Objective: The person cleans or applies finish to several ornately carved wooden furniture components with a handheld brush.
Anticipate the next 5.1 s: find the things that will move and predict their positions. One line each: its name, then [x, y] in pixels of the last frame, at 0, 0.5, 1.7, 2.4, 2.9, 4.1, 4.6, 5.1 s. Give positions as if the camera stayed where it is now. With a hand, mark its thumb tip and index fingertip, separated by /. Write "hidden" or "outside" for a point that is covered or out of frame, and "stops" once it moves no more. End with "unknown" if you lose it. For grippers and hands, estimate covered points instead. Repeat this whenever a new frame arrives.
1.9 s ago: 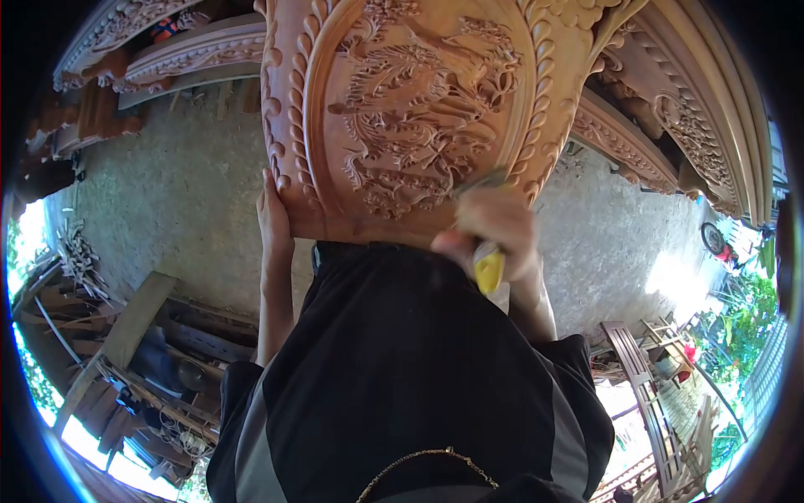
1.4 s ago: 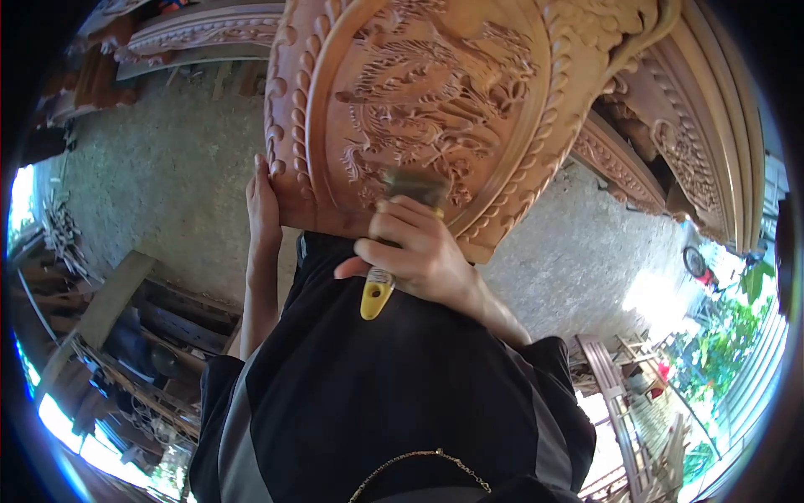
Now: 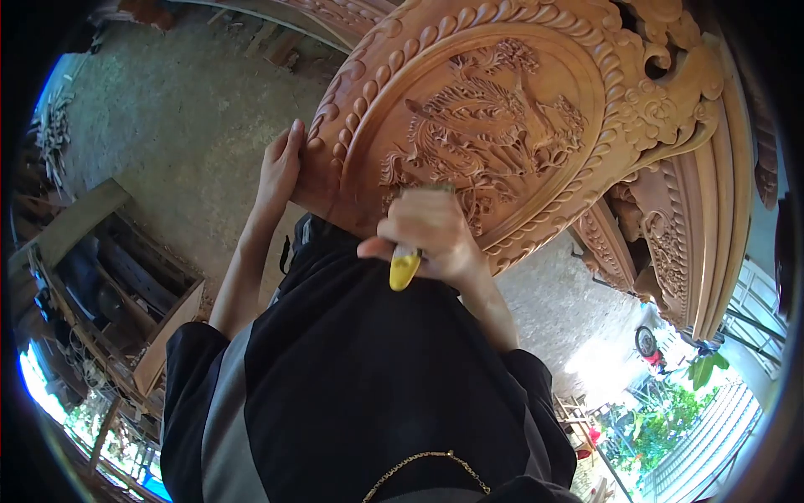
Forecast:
carved wooden chair back panel: [490, 116] [495, 117] [497, 120] [494, 116] [491, 124] [496, 113] [497, 105] [499, 99]
yellow-handled paintbrush: [410, 239] [384, 222] [367, 226] [495, 253] [531, 273] [413, 189] [446, 194] [439, 165]
left hand: [296, 122]/[309, 136] [389, 34]/[364, 7] [384, 32]/[389, 49] [379, 31]/[379, 62] [382, 29]/[380, 65] [351, 39]/[367, 44] [357, 35]/[373, 37] [357, 27]/[382, 36]
right hand: [369, 254]/[396, 238] [336, 249]/[364, 228] [355, 231]/[364, 223] [471, 247]/[482, 249] [515, 267]/[524, 277] [381, 172]/[393, 177] [438, 169]/[449, 187] [422, 152]/[431, 158]

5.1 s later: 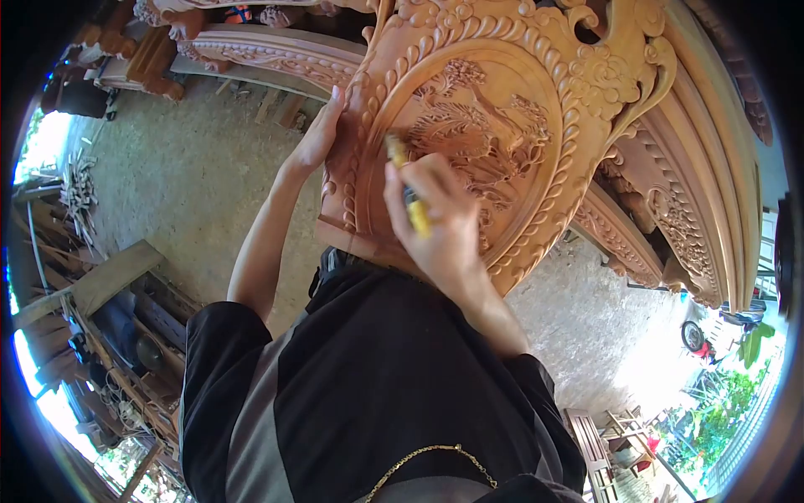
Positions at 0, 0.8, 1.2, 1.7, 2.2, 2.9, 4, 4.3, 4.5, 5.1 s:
yellow-handled paintbrush: [408, 186] [532, 228] [563, 205] [429, 243] [386, 218] [317, 169] [519, 269] [557, 243] [660, 143] [537, 266]
left hand: [335, 87]/[361, 90] [349, 90]/[358, 119] [341, 87]/[364, 110] [344, 87]/[365, 111] [336, 91]/[357, 107] [302, 130]/[331, 138] [319, 164]/[327, 180] [315, 163]/[324, 179] [317, 163]/[327, 176] [314, 181]/[340, 172]
right hand: [394, 179]/[399, 181] [527, 223]/[527, 236] [534, 203]/[540, 191] [430, 252]/[427, 244] [371, 238]/[364, 225] [315, 177]/[309, 165] [503, 268]/[516, 265] [547, 244]/[553, 240] [650, 131]/[648, 135] [526, 265]/[530, 267]

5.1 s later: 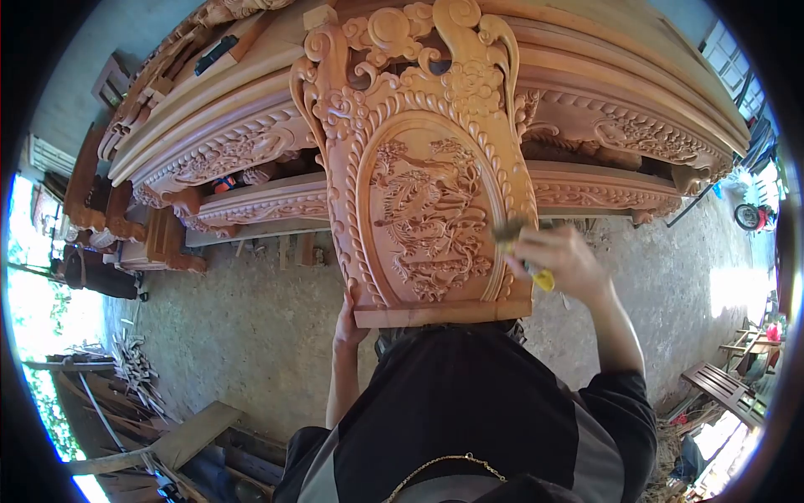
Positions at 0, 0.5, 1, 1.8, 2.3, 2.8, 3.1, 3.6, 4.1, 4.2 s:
yellow-handled paintbrush: [523, 254] [521, 163] [489, 61] [488, 101] [436, 197] [430, 244] [353, 30] [358, 311] [274, 42] hidden
left hand: [341, 290]/[359, 276] [361, 316]/[380, 301] [361, 314]/[375, 308] [330, 256]/[353, 244] [335, 277]/[360, 268] [340, 275]/[362, 266] [337, 275]/[358, 265] [334, 298]/[374, 285] [366, 319]/[374, 305] [365, 318]/[372, 307]
right hand: [514, 260]/[518, 259] [501, 165]/[518, 172] [474, 66]/[470, 51] [471, 104]/[487, 110] [437, 208]/[428, 200] [413, 262]/[421, 254] [329, 55]/[347, 44] [362, 309]/[350, 305] [234, 22]/[257, 12] outside

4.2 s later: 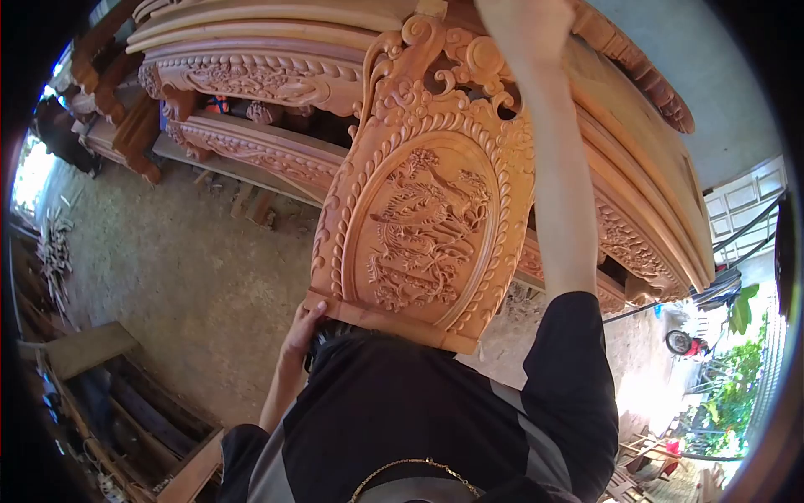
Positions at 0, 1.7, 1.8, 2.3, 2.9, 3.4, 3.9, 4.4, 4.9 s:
carved wooden chair back panel: [433, 204] [480, 188] [485, 189] [531, 216] [500, 217] [512, 201] [476, 261] [470, 273] [456, 236]
yellow-handled paintbrush: hidden [735, 213] [726, 223] [728, 341] [691, 263] [670, 287] [532, 154] [490, 64] hidden
left hand: [321, 303]/[328, 293] [268, 237]/[305, 217] [246, 239]/[289, 211] [223, 214]/[283, 179] [219, 208]/[259, 205] [224, 218]/[263, 190] [108, 380]/[101, 282] [270, 296]/[303, 293] [296, 290]/[338, 278]
right hand: outside [722, 150]/[707, 145] [725, 174]/[704, 164] [754, 307]/[733, 275] [700, 237]/[677, 222] [692, 264]/[668, 237] [649, 237]/[621, 196] [602, 229]/[584, 196] [623, 206]/[617, 180]

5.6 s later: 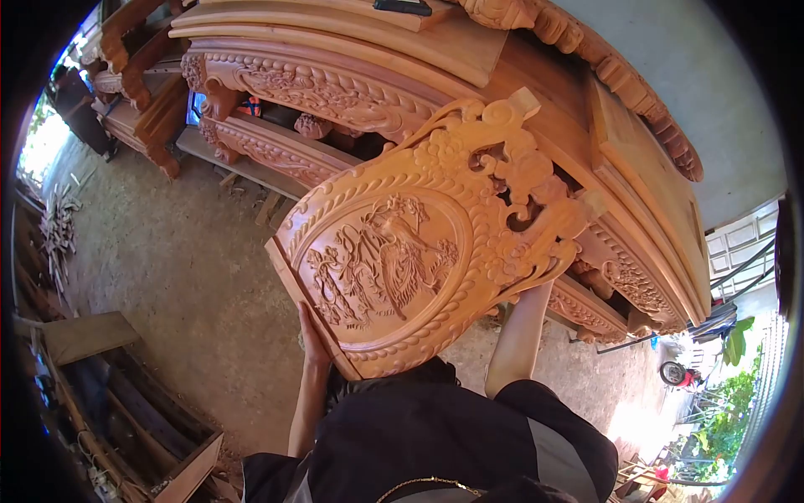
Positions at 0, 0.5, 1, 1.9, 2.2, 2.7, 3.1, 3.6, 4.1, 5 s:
yellow-handled paintbrush: hidden [619, 269] [411, 183] [269, 241] [432, 109] [240, 258] [430, 134] [248, 275] [291, 178] [244, 229]
right hand: [602, 232]/[610, 222] [618, 251]/[607, 235] [419, 132]/[421, 155] [258, 243]/[268, 231] [400, 95]/[407, 77] [253, 267]/[256, 255] [412, 147]/[423, 138] [243, 269]/[246, 263] [282, 163]/[294, 163] [235, 240]/[252, 234]

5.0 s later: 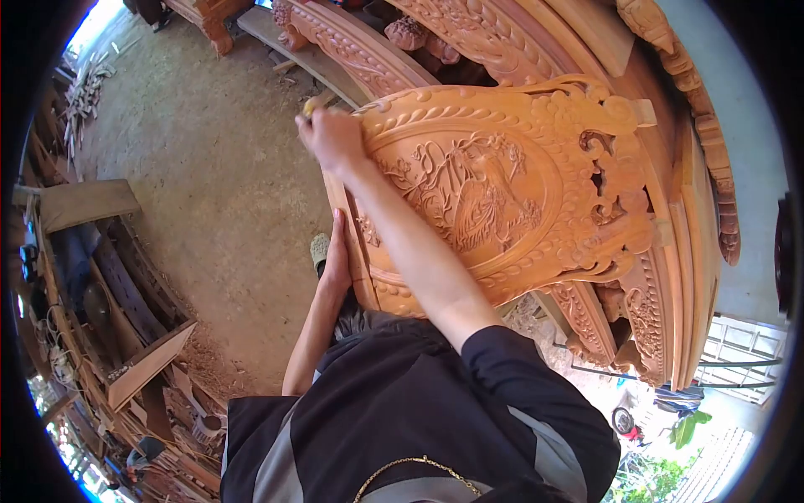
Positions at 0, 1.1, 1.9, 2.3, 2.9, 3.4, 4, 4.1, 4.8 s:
yellow-handled paintbrush: [310, 111] [334, 124] [665, 492] [649, 499] [653, 285] [378, 291] [415, 194] [346, 210] [669, 125]
right hand: [295, 119]/[316, 120] [338, 141]/[349, 132] unknown

